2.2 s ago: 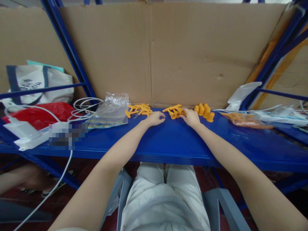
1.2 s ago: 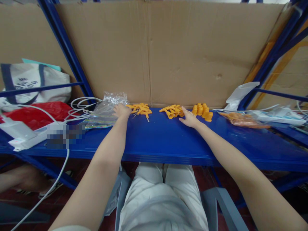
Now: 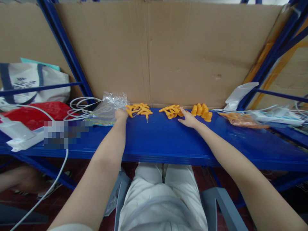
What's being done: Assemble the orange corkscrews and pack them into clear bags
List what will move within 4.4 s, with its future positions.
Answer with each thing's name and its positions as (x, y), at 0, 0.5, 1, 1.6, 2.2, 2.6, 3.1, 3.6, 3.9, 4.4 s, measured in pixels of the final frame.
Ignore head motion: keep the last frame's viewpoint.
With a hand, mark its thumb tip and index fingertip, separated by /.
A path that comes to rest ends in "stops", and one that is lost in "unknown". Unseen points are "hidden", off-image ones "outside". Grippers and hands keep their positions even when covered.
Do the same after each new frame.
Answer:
clear plastic bag with colorful header: (108, 110) hidden hidden (149, 101) (146, 114) (146, 114) (147, 119) stops
right hand: (178, 119)/(178, 107) (177, 120)/(178, 107) (177, 119)/(177, 107) (178, 119)/(178, 108) (179, 118)/(178, 108) (178, 117)/(177, 107) (177, 115)/(178, 111) (178, 115)/(179, 112) (181, 113)/(180, 109) (184, 110)/(185, 105)

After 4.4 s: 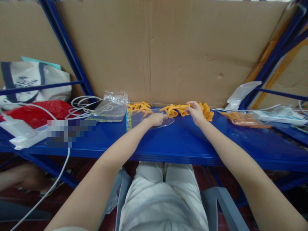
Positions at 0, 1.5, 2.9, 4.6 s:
clear plastic bag with colorful header: (148, 119) (154, 122) (158, 120) (173, 115)
orange corkscrew frame: (182, 107) (169, 119) (166, 118) (166, 114)
left hand: (162, 120)/(167, 119) (169, 115)/(175, 114) (144, 108)/(138, 105) unknown
right hand: (185, 109)/(186, 104) (174, 118)/(173, 114) (173, 118)/(172, 104) (174, 115)/(172, 109)

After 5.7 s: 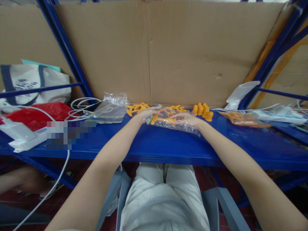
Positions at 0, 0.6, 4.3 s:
clear plastic bag with colorful header: (171, 121) (166, 120) (161, 116)
orange corkscrew frame: (163, 120) (159, 122) (154, 119)
left hand: (160, 113)/(162, 108) (153, 115)/(155, 109) (148, 112)/(150, 105)
right hand: (172, 123)/(168, 119) (175, 112)/(175, 113) (179, 112)/(183, 109)

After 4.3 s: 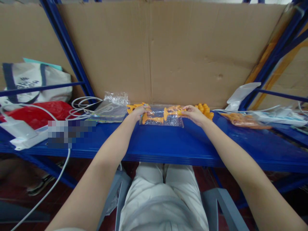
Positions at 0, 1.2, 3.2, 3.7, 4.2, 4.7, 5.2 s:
clear plastic bag with colorful header: (162, 116) (172, 122) (160, 115) (161, 116) stops
orange corkscrew frame: (154, 119) (168, 125) (155, 120) (155, 120) stops
orange corkscrew frame: (173, 112) hidden (155, 110) (155, 111) stops
orange corkscrew frame: hidden hidden (179, 113) (180, 115) (188, 108) (193, 107) (193, 107)
left hand: (149, 111)/(150, 105) (161, 112)/(162, 106) (147, 109)/(150, 108) unknown

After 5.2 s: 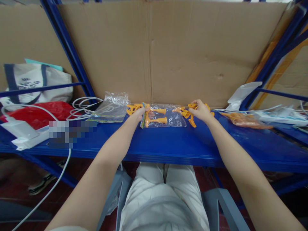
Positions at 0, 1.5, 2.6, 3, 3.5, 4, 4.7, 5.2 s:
clear plastic bag with colorful header: (163, 116) (168, 122) stops
orange corkscrew frame: (158, 121) (162, 126) stops
orange corkscrew frame: (158, 111) (163, 118) (165, 120) stops
orange corkscrew frame: (194, 107) (175, 117) (170, 117) (168, 116) (168, 117) (167, 116) stops
orange corkscrew frame: (188, 117) (188, 117) hidden hidden (179, 121) (177, 117) stops
left hand: (150, 108)/(153, 108) (158, 114)/(159, 115) (165, 117)/(164, 113) (164, 116)/(163, 112) (163, 115)/(159, 112) unknown
right hand: (188, 109)/(190, 105) (178, 119)/(180, 121) (176, 120)/(173, 119) (175, 119)/(171, 117) (181, 117)/(182, 121) (178, 116)/(180, 118) (179, 115)/(178, 116) (179, 115)/(179, 115)

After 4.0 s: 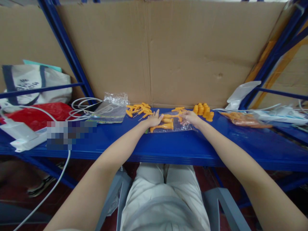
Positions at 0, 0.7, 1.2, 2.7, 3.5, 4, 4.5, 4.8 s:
orange corkscrew frame: (177, 117) (175, 117) (175, 116) (172, 117) stops
right hand: (178, 116)/(180, 118) (178, 114)/(178, 116) (178, 114)/(178, 115) (174, 115)/(175, 119) (169, 121)/(172, 125) (169, 123)/(172, 126) (169, 123)/(166, 122) (169, 124)/(166, 121)

